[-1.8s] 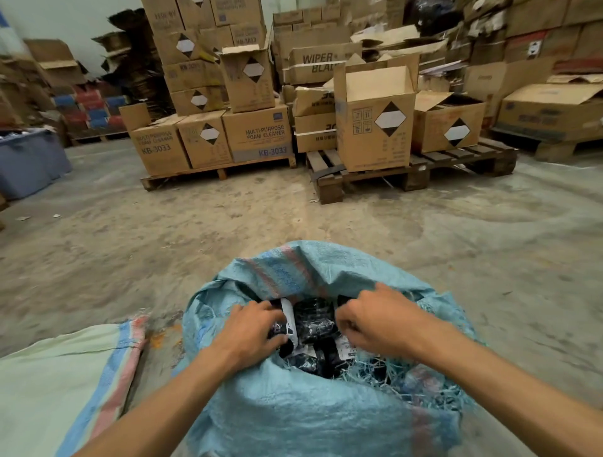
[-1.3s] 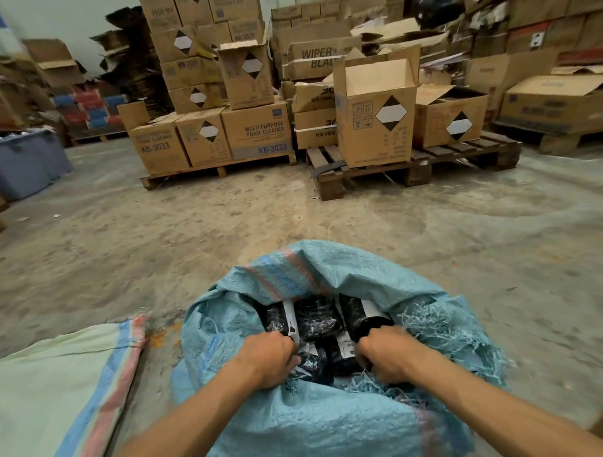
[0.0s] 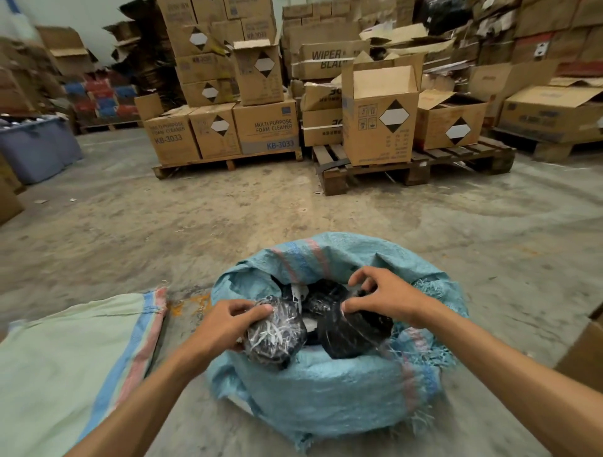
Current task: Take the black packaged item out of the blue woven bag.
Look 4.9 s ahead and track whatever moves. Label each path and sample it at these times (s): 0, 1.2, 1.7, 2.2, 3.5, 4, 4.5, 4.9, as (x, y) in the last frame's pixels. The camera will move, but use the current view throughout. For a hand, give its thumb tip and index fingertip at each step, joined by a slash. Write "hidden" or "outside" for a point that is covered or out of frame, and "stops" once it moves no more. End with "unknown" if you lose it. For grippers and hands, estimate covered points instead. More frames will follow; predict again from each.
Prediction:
small round shiny black parcel: (274, 332) (184, 439) outside outside hidden (223, 455) stops
black wrapped cylinder: (353, 330) outside outside outside hidden hidden outside outside
black wrapped cylinder with label: (292, 295) (292, 295) (292, 295) (292, 295) (292, 294) (289, 263) (178, 432) outside
small squarish shiny black parcel: (322, 300) (322, 300) (322, 300) (322, 300) (320, 300) (350, 253) (208, 333) outside
left hand: (273, 305)/(271, 315) (171, 426)/(172, 404) (219, 440)/(219, 454) (216, 419)/(220, 427) (281, 274)/(285, 270) (265, 245)/(267, 246) (150, 388)/(150, 394) outside
right hand: (339, 305)/(348, 286) outside/(233, 430) outside/(244, 432) outside/(251, 441) (318, 314)/(328, 286) (344, 263)/(359, 245) (198, 385)/(214, 325) outside

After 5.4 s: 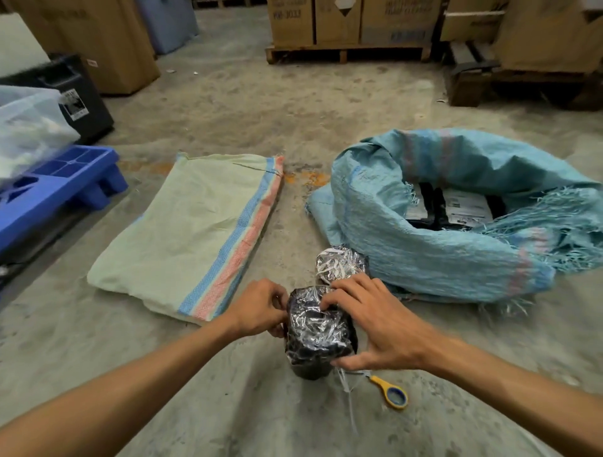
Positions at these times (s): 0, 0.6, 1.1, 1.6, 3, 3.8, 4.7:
small squarish shiny black parcel: (318, 325) (304, 323) (305, 315) stops
flat black parcel with label: (419, 204) (419, 204) (419, 204) (419, 204) (435, 190) (418, 207) (439, 137)
flat black parcel with label: (468, 208) (468, 208) (468, 208) (468, 208) (469, 205) (460, 218) (512, 150)
left hand: (281, 317)/(285, 317) (273, 307)/(282, 312) (317, 239)/(322, 245) (441, 196)/(446, 198) (426, 197)/(432, 180) (420, 202)/(432, 173) (454, 129)/(453, 126)
right hand: (331, 364)/(320, 309) (313, 358)/(302, 299) (354, 261)/(356, 249) (457, 206)/(445, 207) (466, 217)/(462, 184) (474, 218)/(454, 192) (514, 149)/(505, 103)

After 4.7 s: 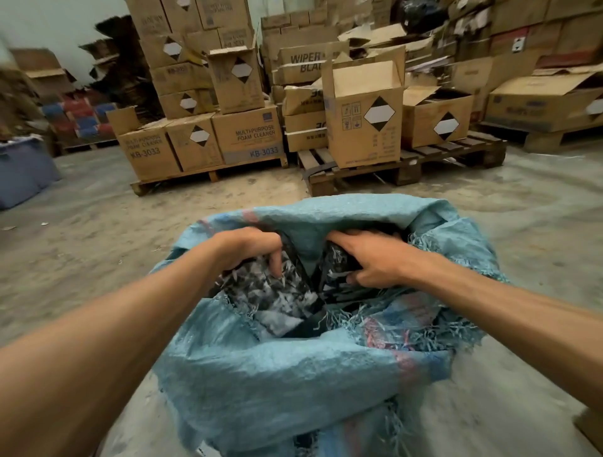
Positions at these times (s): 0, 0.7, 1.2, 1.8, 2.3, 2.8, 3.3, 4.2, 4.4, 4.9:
blue woven bag: (320, 339) (320, 339) (320, 339) (320, 339) (320, 339) (320, 339) (320, 339) (325, 408) (324, 409) (345, 418)
flat black parcel with label: (267, 287) (246, 263) (219, 237) (260, 298) outside outside outside outside stops
flat black parcel with label: (351, 273) (333, 300) (349, 238) (443, 310) outside outside outside outside stops
black wrapped cylinder with label: hidden hidden (356, 334) (356, 334) (356, 334) (356, 334) (356, 334) (356, 334) (356, 334) (371, 338)
left hand: (279, 273)/(278, 272) (216, 250)/(197, 244) (205, 227)/(168, 184) (186, 400)/(186, 245) outside outside outside (328, 372)/(318, 343) (342, 413)/(317, 410) (362, 335)/(356, 323)
right hand: (350, 275)/(323, 230) (340, 294)/(321, 252) (351, 208)/(362, 199) (410, 332)/(446, 250) outside outside outside (348, 344)/(343, 335) (375, 373)/(383, 377) (397, 340)/(385, 338)

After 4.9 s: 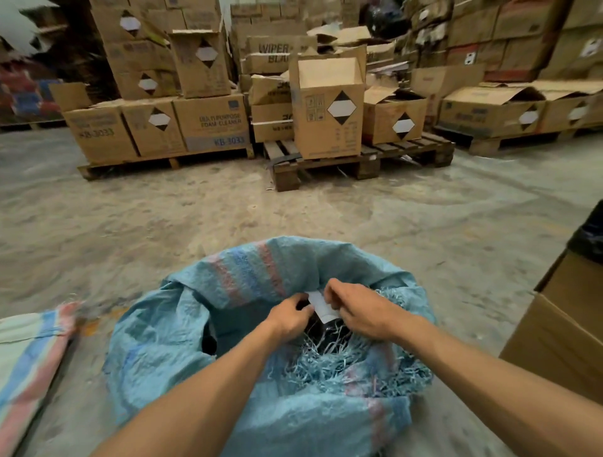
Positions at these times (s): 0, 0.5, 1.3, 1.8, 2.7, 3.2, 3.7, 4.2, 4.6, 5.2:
black wrapped cylinder with label: (321, 309) (324, 308) (304, 301) (262, 270) hidden hidden hidden hidden hidden hidden
black wrapped cylinder: (330, 337) (333, 339) (325, 348) (352, 333) outside hidden hidden hidden outside hidden
left hand: (313, 306)/(309, 297) (340, 311)/(316, 300) (327, 278)/(314, 295) (271, 246)/(260, 267) unknown
right hand: (343, 307)/(331, 305) (340, 359)/(330, 349) (319, 370)/(329, 345) (339, 328)/(352, 309) outside unknown

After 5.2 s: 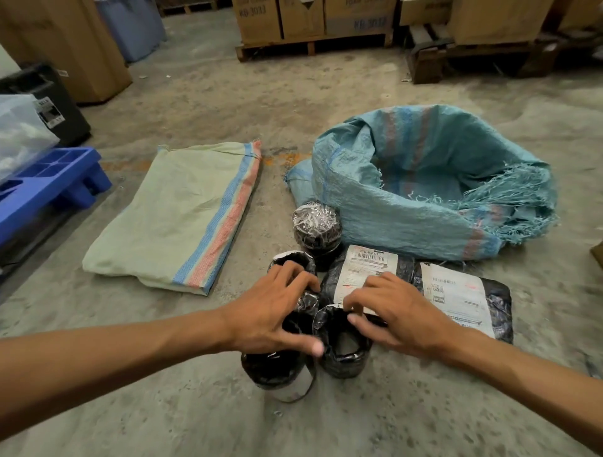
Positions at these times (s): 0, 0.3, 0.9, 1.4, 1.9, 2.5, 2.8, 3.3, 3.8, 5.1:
blue woven bag: (429, 184) (429, 184) (415, 196) (418, 203) (421, 200) (411, 191) (410, 186) (403, 188) (407, 182) (407, 182)
black wrapped cylinder with label: (279, 367) (276, 355) stops
black cylinder with large white label: hidden hidden hidden hidden hidden hidden hidden hidden (358, 168) (380, 246)
black wrapped cylinder with label: hidden hidden hidden hidden (348, 174) (344, 166) (348, 168) (370, 176) (405, 150) (471, 259)
left hand: (325, 348)/(321, 289) (365, 234)/(357, 221) (405, 189)/(383, 198) (368, 193)/(356, 182) (370, 195)/(361, 188) (352, 185)/(347, 188) (346, 169)/(344, 176) (337, 168)/(334, 176) (348, 155)/(342, 155) (375, 186)/(367, 193)
right hand: (347, 313)/(348, 308) (406, 186)/(401, 183) (451, 196)/(446, 197) (469, 201)/(466, 195) (416, 184)/(393, 187) (347, 177)/(345, 155) (353, 165)/(349, 155) (379, 164)/(365, 163) (431, 153)/(421, 132) (485, 211)/(469, 209)

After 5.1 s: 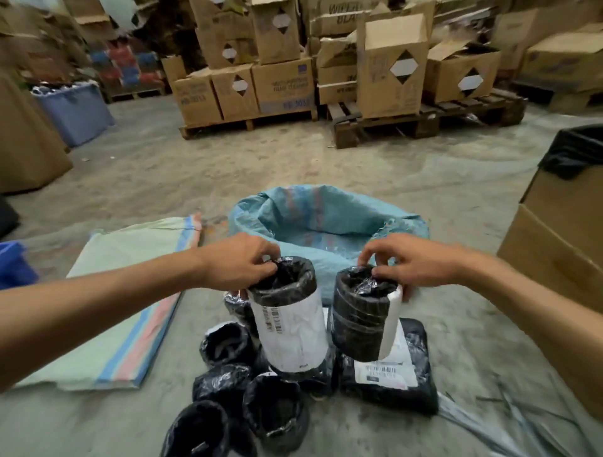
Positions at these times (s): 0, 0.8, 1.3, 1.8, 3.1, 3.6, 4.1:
blue woven bag: (325, 236) (325, 236) (325, 236) (325, 236) (342, 251) (354, 272) (363, 262)
black cylinder with large white label: (287, 316) (339, 386) (325, 437) (329, 436) hidden hidden hidden
black wrapped cylinder with label: (366, 314) (407, 436) (395, 440) (395, 440) hidden hidden hidden
left hand: (277, 261)/(269, 269) (335, 322)/(340, 325) (317, 386)/(318, 377) (333, 402)/(327, 382) (291, 267)/(308, 249) (314, 274)/(327, 254) (317, 252)/(314, 234)
right hand: (372, 268)/(362, 268) (405, 385)/(389, 380) (397, 395)/(381, 388) (382, 387)/(379, 380) (363, 264)/(374, 240) (385, 257)/(399, 233) (367, 295)/(354, 253)

